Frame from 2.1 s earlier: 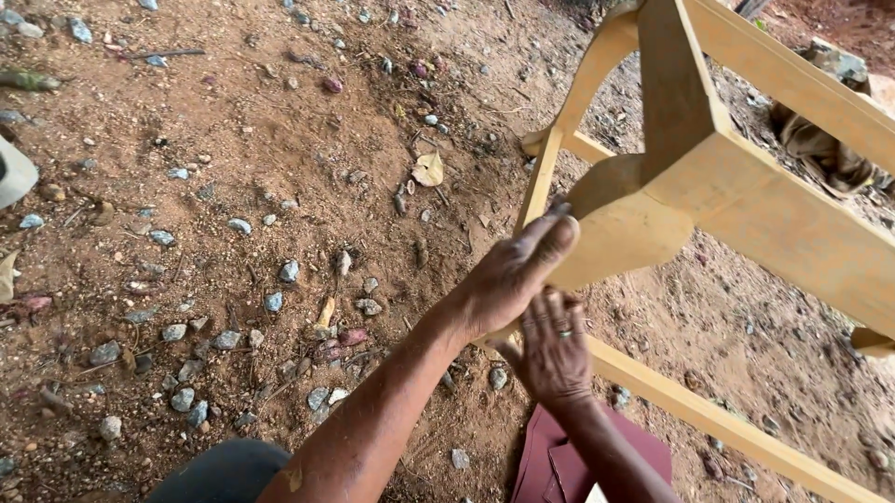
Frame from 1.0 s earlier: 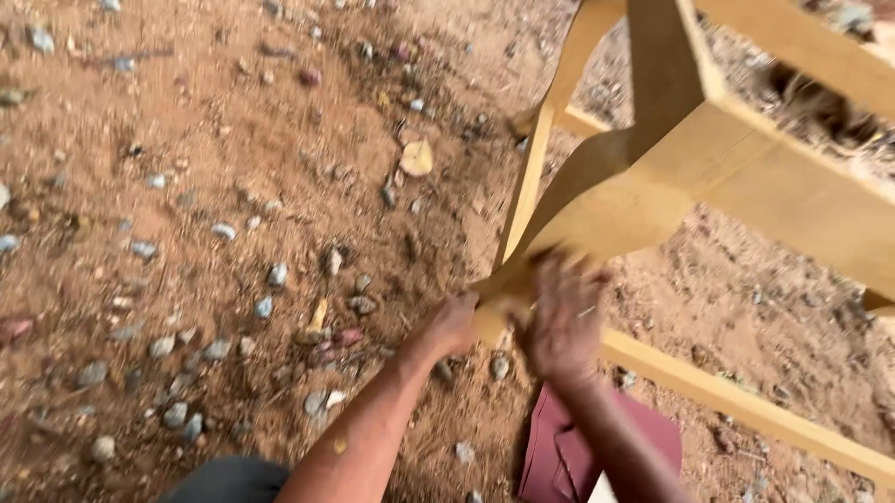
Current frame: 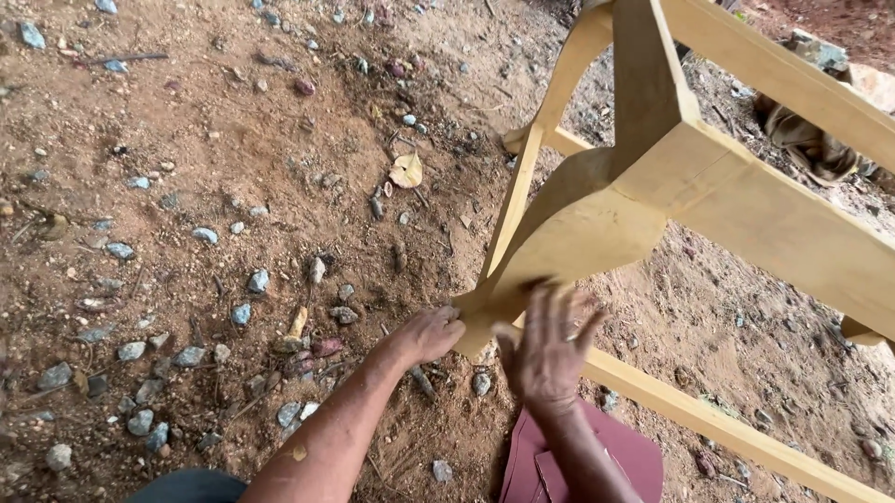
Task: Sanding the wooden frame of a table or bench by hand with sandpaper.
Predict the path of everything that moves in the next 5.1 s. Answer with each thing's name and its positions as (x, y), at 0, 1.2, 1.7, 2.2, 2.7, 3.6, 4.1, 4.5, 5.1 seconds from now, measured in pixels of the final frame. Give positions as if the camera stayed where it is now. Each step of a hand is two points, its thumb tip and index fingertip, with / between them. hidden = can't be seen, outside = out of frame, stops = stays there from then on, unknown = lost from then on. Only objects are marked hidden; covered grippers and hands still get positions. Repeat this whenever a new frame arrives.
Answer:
small folded piece of maroon sandpaper: (545, 291) (572, 271) (638, 242) (597, 275) (609, 262) (606, 251) (565, 264) (543, 282) (516, 326)
left hand: (458, 322)/(451, 308) (457, 329)/(451, 324) (452, 333)/(450, 322) (456, 330)/(453, 319) (449, 335)/(447, 321) (434, 327)/(445, 304) (432, 332)/(448, 308) stops
right hand: (497, 316)/(548, 269) (481, 281)/(583, 257) (527, 243)/(629, 222) (490, 285)/(590, 251) (490, 270)/(595, 238) (544, 262)/(569, 222) (489, 304)/(504, 256) (486, 310)/(504, 265) (469, 371)/(475, 323)

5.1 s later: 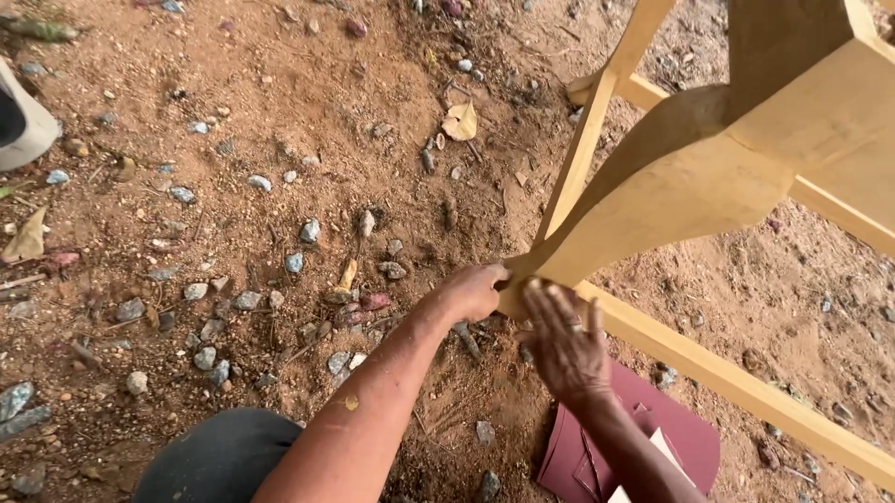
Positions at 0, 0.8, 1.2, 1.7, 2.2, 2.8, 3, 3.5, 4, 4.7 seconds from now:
small folded piece of maroon sandpaper: (579, 295) (533, 352) (545, 348) (578, 348) (628, 301) (638, 240) (617, 246) (604, 260) (599, 268) (679, 233)
left hand: (483, 295)/(503, 271) (489, 302)/(509, 273) (508, 299)/(507, 276) (560, 331)/(553, 330) (639, 397)/(630, 336) (618, 312)/(638, 255) (596, 310)/(620, 257) (607, 338)/(603, 274) (599, 344)/(601, 280) (656, 333)/(662, 251)
right hand: (521, 338)/(531, 290) (580, 335)/(611, 291) (547, 355)/(572, 348) (575, 370)/(589, 352) (626, 311)/(625, 311) (662, 251)/(674, 258) (638, 263)/(648, 269) (620, 273)/(627, 279) (612, 283)/(624, 287) (702, 267)/(718, 274)

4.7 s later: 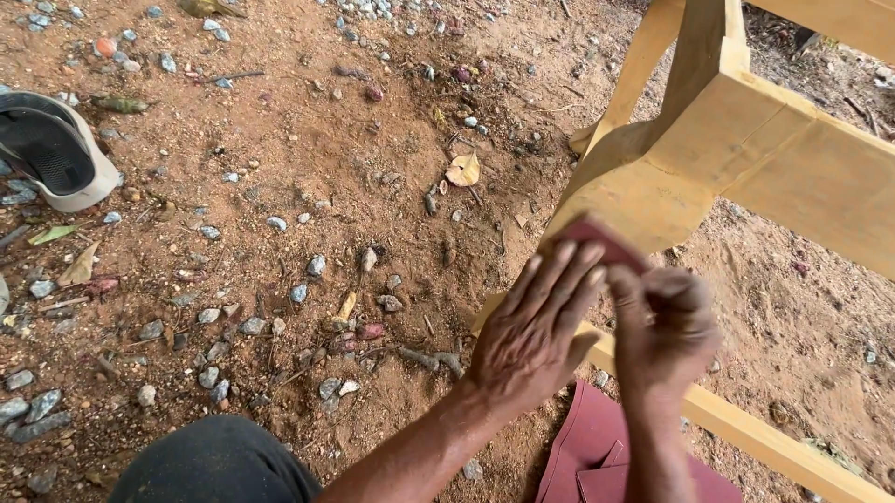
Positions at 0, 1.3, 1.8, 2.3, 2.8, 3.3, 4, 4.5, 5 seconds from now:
small folded piece of maroon sandpaper: (596, 247) (604, 243) (628, 244) (556, 311) (566, 320) (573, 356) (503, 326) (554, 270) (608, 239)
left hand: (599, 340)/(586, 263) (612, 330)/(577, 242) (622, 337)/(598, 241) (556, 384)/(537, 305) (548, 351)/(555, 305) (559, 368)/(548, 348) (498, 322)/(494, 320) (560, 261)/(550, 249) (603, 237)/(593, 220)
right hand: (621, 277)/(639, 283) (615, 273)/(625, 283) (632, 269)/(647, 280) (564, 328)/(577, 330) (582, 321)/(587, 324) (571, 372)/(580, 369) (591, 328)/(619, 302) (577, 344)/(607, 315) (574, 345)/(604, 318)

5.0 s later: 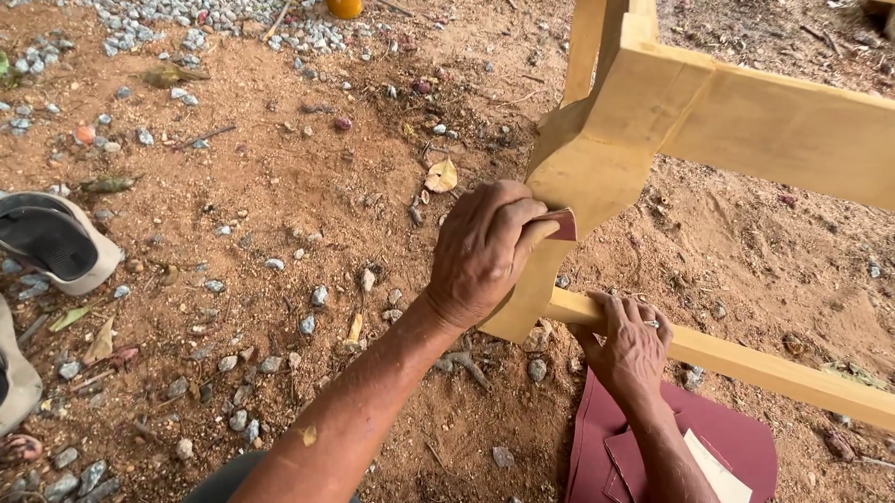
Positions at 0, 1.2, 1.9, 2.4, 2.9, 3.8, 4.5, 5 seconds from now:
small folded piece of maroon sandpaper: (555, 225) (543, 228) (530, 231) (536, 225) (520, 249) (539, 236) (525, 274) (525, 283)
left hand: (554, 223)/(537, 211) (545, 235)/(526, 224) (532, 227)/(501, 208) (549, 233)/(523, 218) (550, 252)/(505, 236) (559, 241)/(516, 237) (552, 274)/(513, 272) (539, 283)/(507, 282)

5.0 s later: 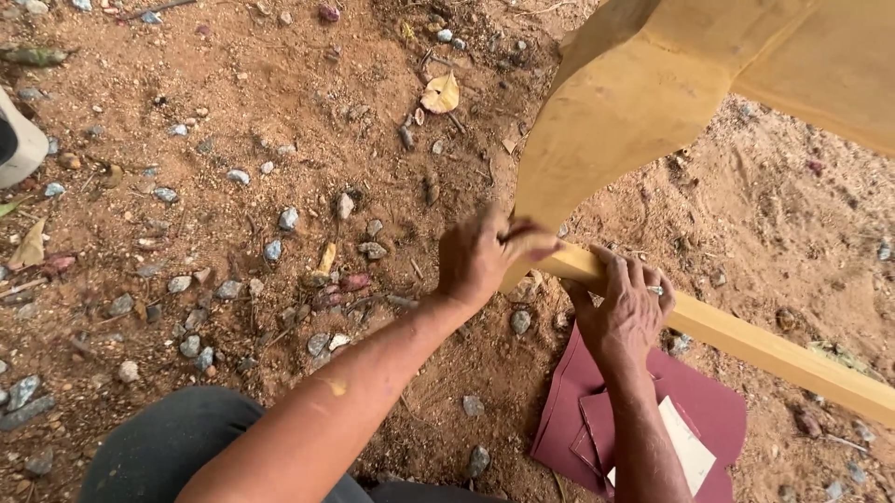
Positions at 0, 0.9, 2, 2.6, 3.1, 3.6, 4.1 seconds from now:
small folded piece of maroon sandpaper: (531, 236) (512, 221) (512, 232) (552, 196) (547, 197) (555, 195) (532, 235)
left hand: (548, 238)/(511, 232) (535, 220)/(493, 217) (530, 225)/(492, 226) (559, 184)/(515, 183) (534, 169)/(504, 182) (555, 174)/(515, 180) (534, 213)/(506, 223)

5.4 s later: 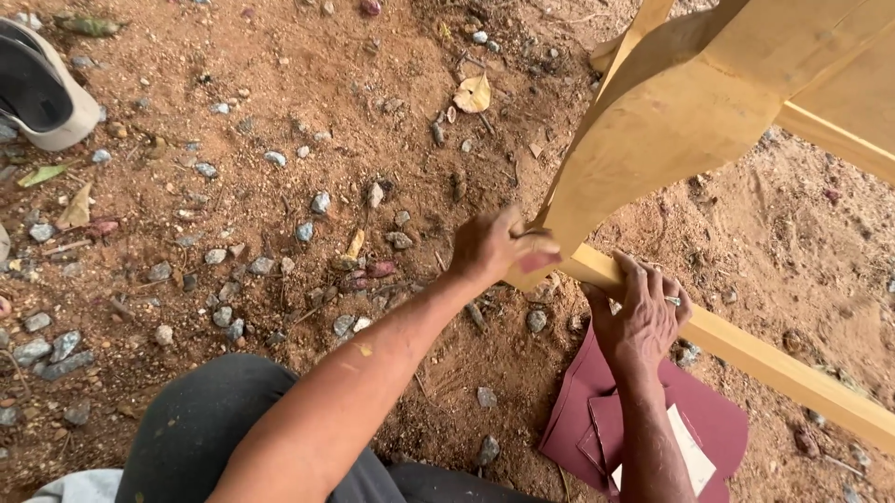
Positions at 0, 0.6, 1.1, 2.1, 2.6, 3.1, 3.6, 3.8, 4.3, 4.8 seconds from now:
small folded piece of maroon sandpaper: (537, 256) (498, 290) (509, 294) hidden hidden hidden hidden hidden hidden hidden
left hand: (549, 249)/(513, 243) (513, 267)/(480, 263) (518, 258)/(508, 285) (631, 204)/(603, 112) (637, 203)/(607, 112) (638, 202)/(612, 116) (635, 202)/(609, 106) (638, 201)/(605, 107) (632, 200)/(608, 109) (631, 199)/(606, 108)
right hand: (585, 291)/(619, 257) (589, 296)/(626, 260) (501, 322)/(516, 282) (560, 276)/(539, 253) (587, 296)/(571, 274) (592, 278)/(561, 260) (557, 275)/(543, 264) (553, 278)/(532, 266) (573, 276)/(531, 261) (536, 296)/(522, 267)

